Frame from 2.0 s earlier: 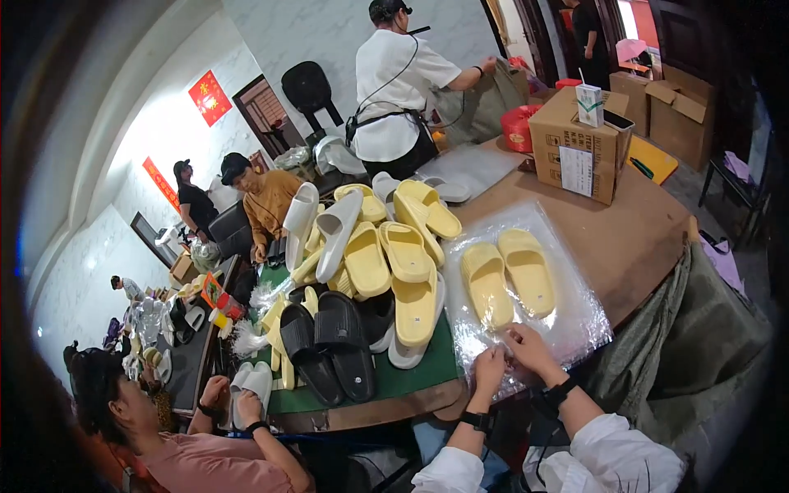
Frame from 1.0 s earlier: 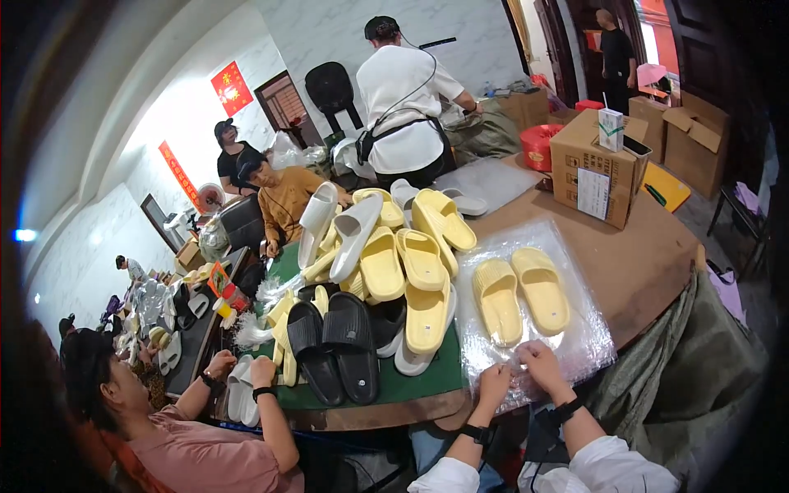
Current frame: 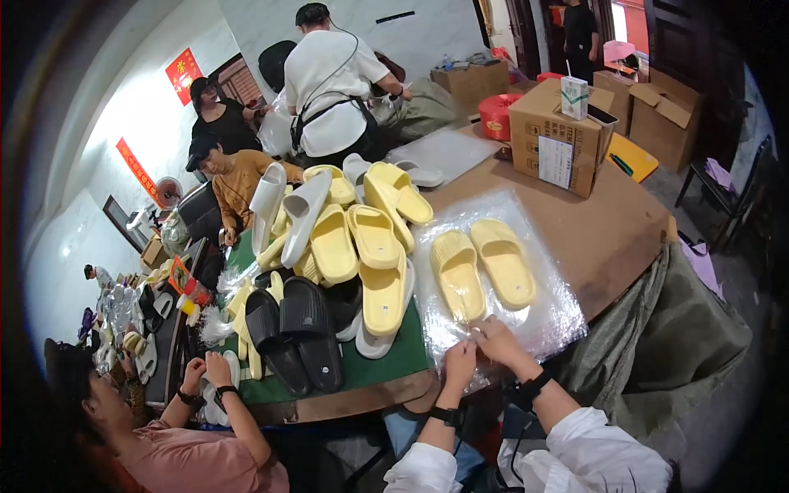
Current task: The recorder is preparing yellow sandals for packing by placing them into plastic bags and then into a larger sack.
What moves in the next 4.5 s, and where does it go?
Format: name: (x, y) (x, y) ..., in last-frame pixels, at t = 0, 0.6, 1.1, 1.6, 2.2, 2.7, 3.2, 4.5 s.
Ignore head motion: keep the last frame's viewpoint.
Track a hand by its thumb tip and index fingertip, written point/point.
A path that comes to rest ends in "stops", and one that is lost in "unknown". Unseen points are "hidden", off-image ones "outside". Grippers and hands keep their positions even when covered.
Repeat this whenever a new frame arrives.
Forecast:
pair of yellow sandals in a clear bag: (482, 272) (484, 275) (494, 282) (596, 215) (604, 233) stops
pair of black sandals: (293, 336) (293, 336) (293, 336) (293, 336) (293, 331) (294, 321) (468, 279) (501, 280)
left hand: (473, 340)/(472, 349) (470, 340)/(484, 340) (499, 361)/(494, 341) (483, 357)/(476, 341) (283, 320)/(268, 332) (287, 324)/(279, 328) (470, 268)/(454, 261) (490, 370)/(492, 337)
right hand: (474, 333)/(473, 327) (487, 359)/(480, 355) (507, 309)/(502, 311) (618, 251)/(615, 247) (453, 338)/(462, 310) (453, 340)/(463, 315) (462, 370)/(467, 357) (592, 127)/(597, 124)

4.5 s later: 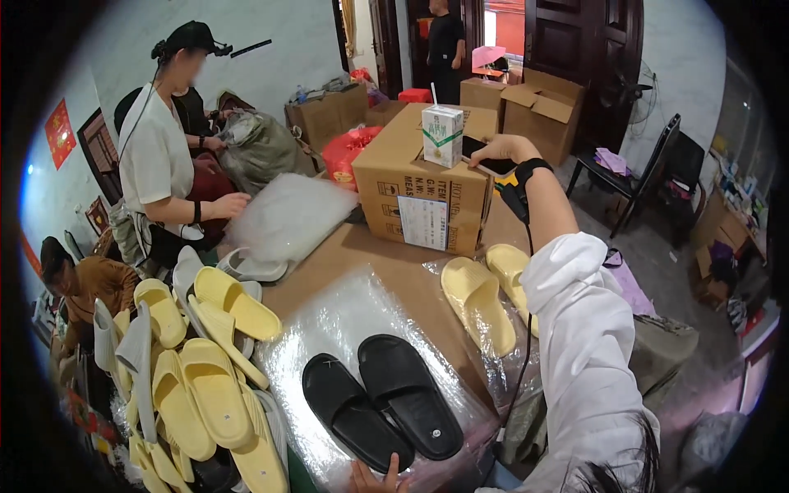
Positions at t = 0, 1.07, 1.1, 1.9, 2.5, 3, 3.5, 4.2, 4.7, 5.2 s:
pair of black sandals: (382, 401) (382, 401) (382, 401) (382, 401) (382, 401) (382, 401) (382, 401) (395, 384) (434, 444) (416, 482)
right hand: (476, 162)/(480, 153) (515, 137)/(512, 158) (513, 137)/(508, 157) (360, 492)/(351, 482) outside outside/(372, 480) (389, 482)/(386, 468) (386, 399)/(392, 368) (474, 473)/(471, 435) outside/(453, 467)

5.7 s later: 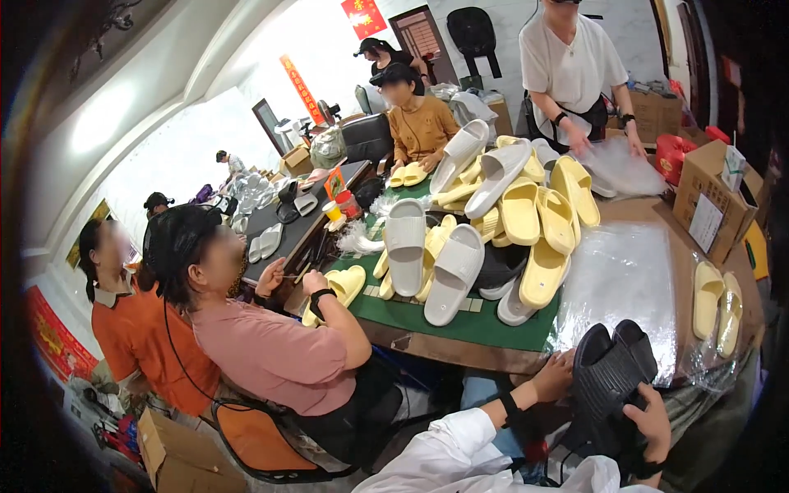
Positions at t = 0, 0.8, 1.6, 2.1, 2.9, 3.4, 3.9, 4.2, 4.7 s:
pair of black sandals: (614, 373) (601, 395) (578, 416) (600, 406) (605, 395) (619, 384) (636, 377) (642, 356) (637, 345)
clear plastic bag: (616, 296) (616, 296) (616, 296) (643, 299) (642, 299) (640, 302) (640, 304) (634, 305) (627, 295)
left hand: (568, 389)/(582, 365) (571, 371)/(583, 350) (571, 342)/(581, 334) (587, 328)/(581, 327) (587, 328)/(587, 325) (589, 320)/(592, 313) (608, 359)/(623, 349) (614, 378)/(632, 372) (601, 353)/(607, 332)
right hand: (623, 412)/(637, 390) (608, 429)/(619, 405) (588, 453)/(591, 427) (601, 432)/(602, 414) (604, 423)/(606, 403) (623, 397)/(632, 381) (629, 389)/(640, 376) (632, 375)/(645, 362) (627, 360)/(637, 355)

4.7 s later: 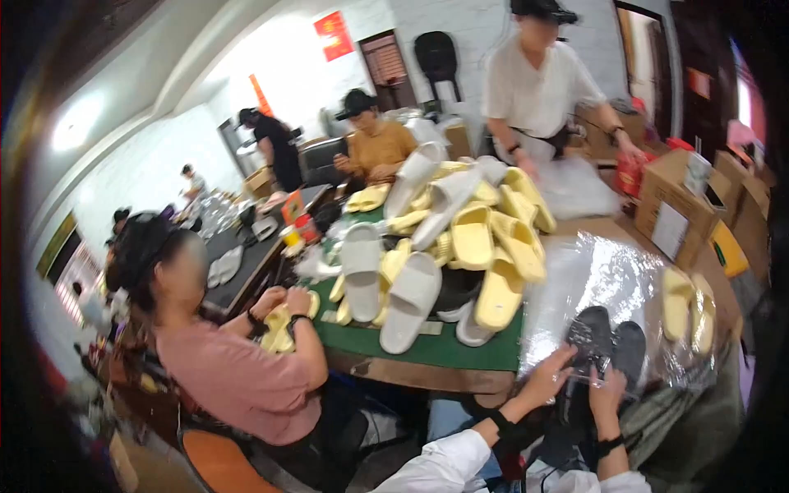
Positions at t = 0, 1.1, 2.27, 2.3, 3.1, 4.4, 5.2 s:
pair of black sandals: (604, 355) (602, 339) (592, 330) (592, 329) (584, 326) (584, 314) (577, 313)
clear plastic bag: (589, 308) (586, 314) (582, 322) (582, 322) (583, 321) (585, 320) (578, 320)
left hand: (567, 367)/(572, 346) (555, 368)/(554, 341) (552, 381)/(553, 353) (551, 380)/(551, 351) (550, 374)/(555, 364) (548, 367)/(551, 368) (543, 369)/(545, 371)
right hand: (595, 371)/(606, 365) (595, 345)/(610, 335) (590, 386)/(613, 354) (590, 385)/(613, 353) (583, 396)/(605, 353) (598, 354)/(612, 344) (555, 373)/(561, 370)

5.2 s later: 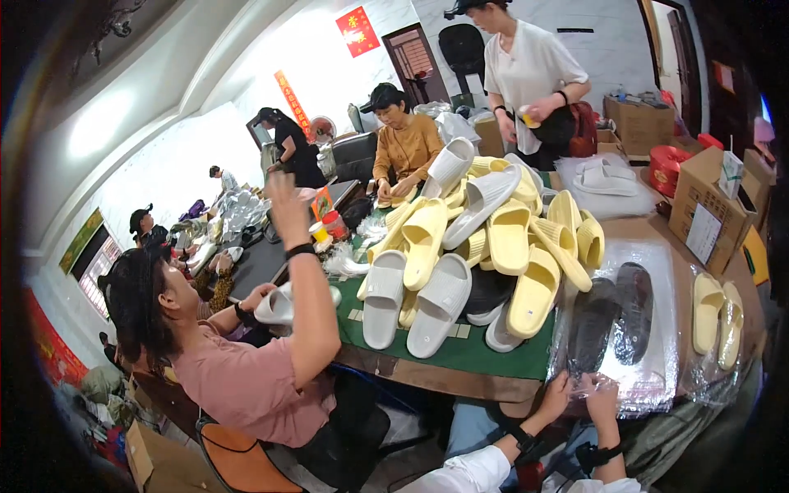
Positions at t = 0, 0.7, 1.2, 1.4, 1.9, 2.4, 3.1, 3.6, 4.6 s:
left hand: (573, 377)/(574, 379) (572, 378)/(574, 380) (572, 377)/(575, 378) (572, 378)/(575, 379) (573, 376)/(576, 373) (574, 376)/(579, 372) (573, 382)/(579, 374) (570, 376)/(574, 376) (582, 400)/(584, 398)
right hand: (585, 382)/(591, 379) (581, 380)/(582, 382) (580, 381)/(583, 382) (581, 380)/(586, 381) (581, 380)/(586, 379) (582, 378)/(585, 375) (583, 375)/(584, 372) (583, 376)/(588, 366) (600, 388)/(585, 398)

